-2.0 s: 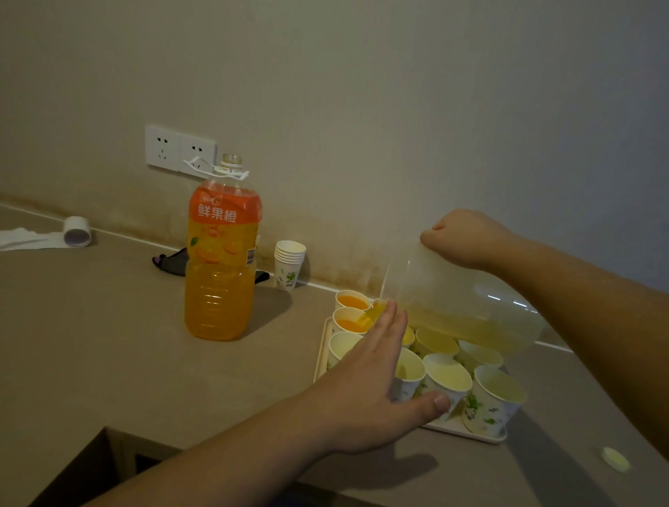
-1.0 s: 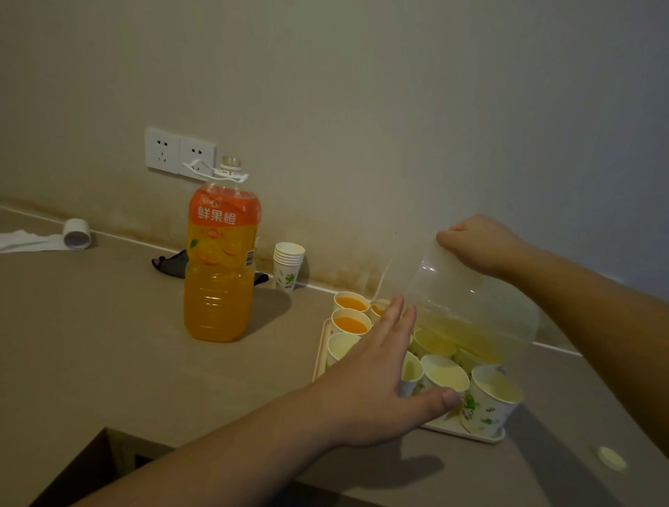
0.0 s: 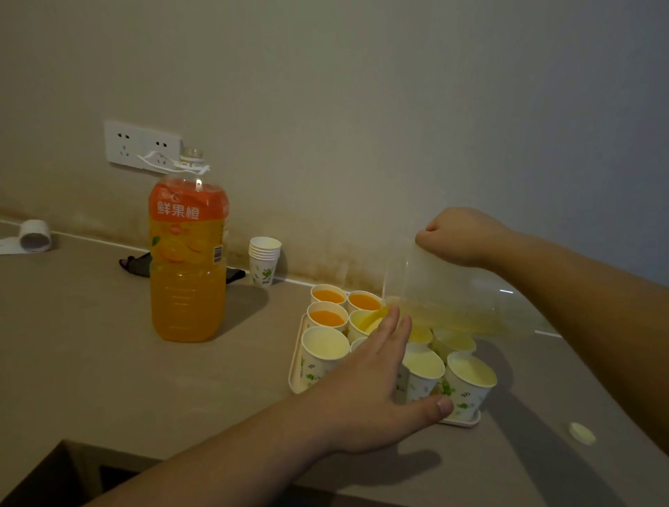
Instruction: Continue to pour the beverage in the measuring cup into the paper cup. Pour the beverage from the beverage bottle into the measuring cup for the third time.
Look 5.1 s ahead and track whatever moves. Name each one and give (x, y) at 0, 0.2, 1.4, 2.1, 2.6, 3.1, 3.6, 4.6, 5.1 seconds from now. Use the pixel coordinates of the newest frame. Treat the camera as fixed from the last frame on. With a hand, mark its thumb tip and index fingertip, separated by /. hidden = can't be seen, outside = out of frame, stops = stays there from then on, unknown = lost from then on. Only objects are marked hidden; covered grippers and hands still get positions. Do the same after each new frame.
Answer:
clear plastic measuring jug: (461, 287) (458, 284) (443, 279) (428, 278) (430, 288) (451, 282) (409, 241) (35, 316) (38, 290)
left hand: (452, 403)/(412, 307) (449, 403)/(409, 306) (443, 407)/(405, 311) (431, 407)/(394, 310) (408, 396)/(377, 311) (384, 345)/(376, 301) (363, 264)/(315, 208) (64, 333)/outside (73, 314)/outside
right hand: (423, 231)/(441, 247) (418, 230)/(437, 246) (397, 229)/(422, 248) (381, 228)/(409, 246) (384, 236)/(412, 254) (411, 223)/(436, 248) (457, 176)/(447, 205) (138, 249)/(120, 267) (181, 269)/(235, 234)

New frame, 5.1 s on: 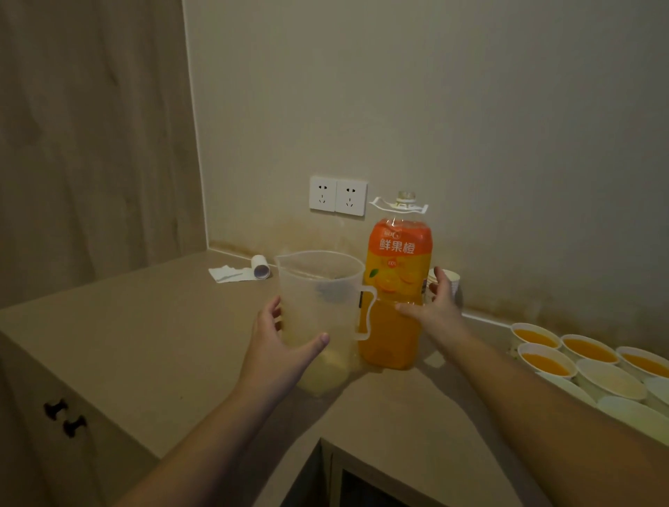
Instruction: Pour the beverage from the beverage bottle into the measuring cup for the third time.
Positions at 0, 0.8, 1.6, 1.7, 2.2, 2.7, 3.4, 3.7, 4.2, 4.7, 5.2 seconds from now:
clear plastic measuring jug: (321, 319) (321, 319) (321, 319) (321, 319) (338, 315) (430, 352) (435, 345) stops
orange juice bottle: (395, 287) (427, 294) (308, 315) (285, 301) (250, 309) (297, 304) (297, 282) (299, 280) (298, 276) (292, 264) (290, 254)
left hand: (328, 333)/(278, 292) (327, 317)/(283, 289) (328, 327)/(299, 269) (304, 317)/(277, 260) (278, 320)/(236, 261) (325, 324)/(289, 250) (306, 316)/(302, 231) (305, 311)/(306, 228) (305, 309)/(308, 226) (307, 297)/(313, 215) (304, 289)/(317, 207)
right hand: (393, 300)/(433, 267) (417, 298)/(439, 268) (339, 320)/(333, 277) (358, 284)/(369, 256) (366, 292)/(362, 312) (449, 319)/(450, 354) (446, 316)/(451, 347) (446, 315)/(451, 347) (447, 314)/(454, 344) stops

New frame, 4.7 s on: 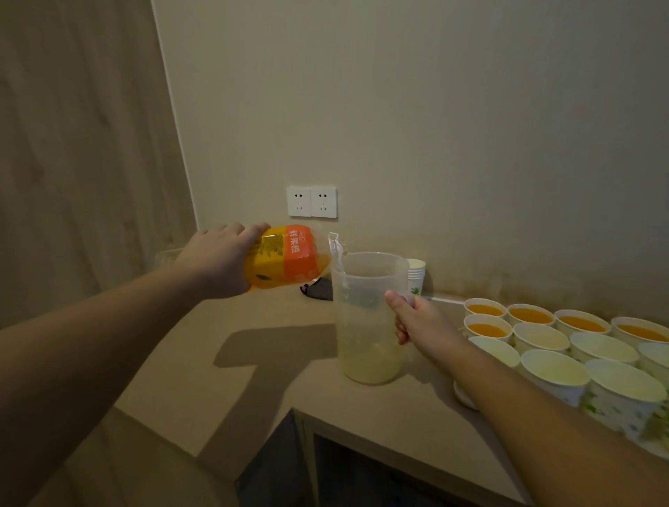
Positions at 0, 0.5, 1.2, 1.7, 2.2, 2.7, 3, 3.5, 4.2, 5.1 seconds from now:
orange juice bottle: (254, 261) (251, 254) (251, 252) (250, 248) stops

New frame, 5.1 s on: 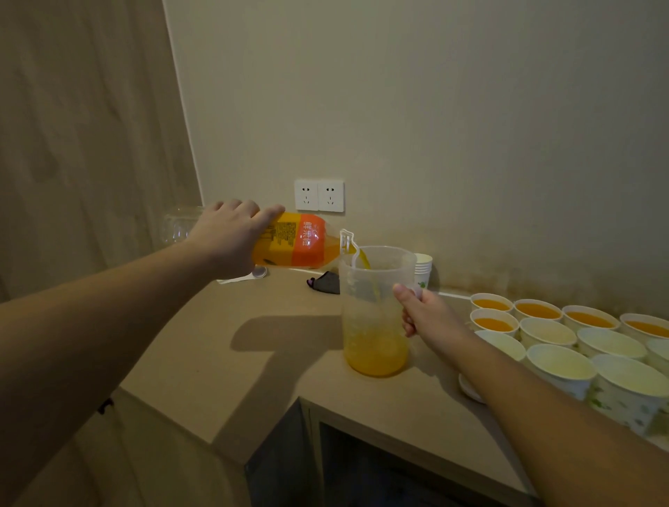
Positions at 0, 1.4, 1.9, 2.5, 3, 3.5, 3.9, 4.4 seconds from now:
left hand: (272, 272)/(280, 201) (270, 270)/(282, 201) (269, 272)/(280, 202) (268, 266)/(282, 200) (264, 263)/(283, 198) stops

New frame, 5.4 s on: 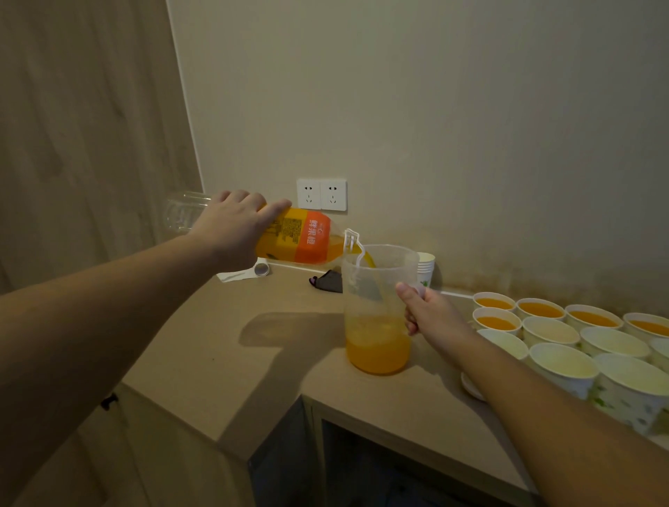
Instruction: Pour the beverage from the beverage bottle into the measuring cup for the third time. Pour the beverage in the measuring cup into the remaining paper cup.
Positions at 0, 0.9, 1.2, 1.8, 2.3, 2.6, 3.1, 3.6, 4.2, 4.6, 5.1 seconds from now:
clear plastic measuring jug: (379, 309) (379, 309) (379, 308) (380, 307) (380, 305) (379, 306) (459, 227) outside outside outside outside
orange juice bottle: (262, 229) (261, 238) (264, 257) (275, 281) (289, 280) (293, 285) stops
left hand: (262, 259)/(286, 195) (275, 269)/(281, 202) (279, 279)/(274, 219) (296, 287)/(256, 254) (320, 284)/(254, 247) (324, 274)/(289, 226) (467, 238)/(453, 158) outside outside outside outside
right hand: (398, 283)/(406, 307) (398, 284)/(407, 308) (398, 283)/(407, 307) (402, 280)/(409, 304) (403, 276)/(412, 298) (416, 264)/(417, 292) (523, 151)/(537, 183) outside outside outside outside

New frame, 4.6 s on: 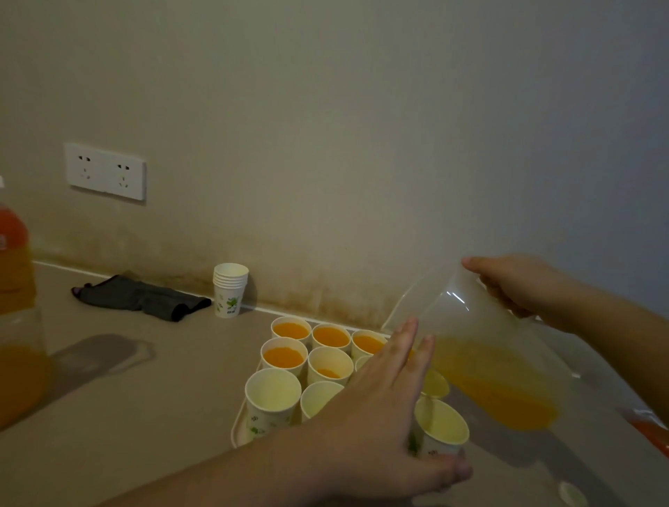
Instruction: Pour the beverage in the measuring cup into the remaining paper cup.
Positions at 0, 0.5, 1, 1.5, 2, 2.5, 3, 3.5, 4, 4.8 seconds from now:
clear plastic measuring jug: (481, 345) (459, 344) (453, 346) (450, 346) (447, 348) (448, 346) (447, 347) (449, 333) (489, 349) (496, 360)
left hand: (473, 462)/(438, 325) (444, 462)/(406, 325) (440, 462)/(399, 329) (437, 468)/(397, 334) (435, 472)/(395, 337) (434, 471)/(393, 335) (439, 468)/(396, 332) (453, 437)/(414, 310) (496, 478)/(449, 338) (501, 504)/(451, 358)
right hand: (461, 260)/(497, 284) (442, 267)/(461, 287) (432, 270)/(451, 287) (429, 271)/(445, 292) (426, 276)/(440, 294) (419, 270)/(436, 291) (424, 271)/(441, 290) (448, 258)/(468, 278) (475, 277)/(493, 297) (469, 288)/(488, 308)

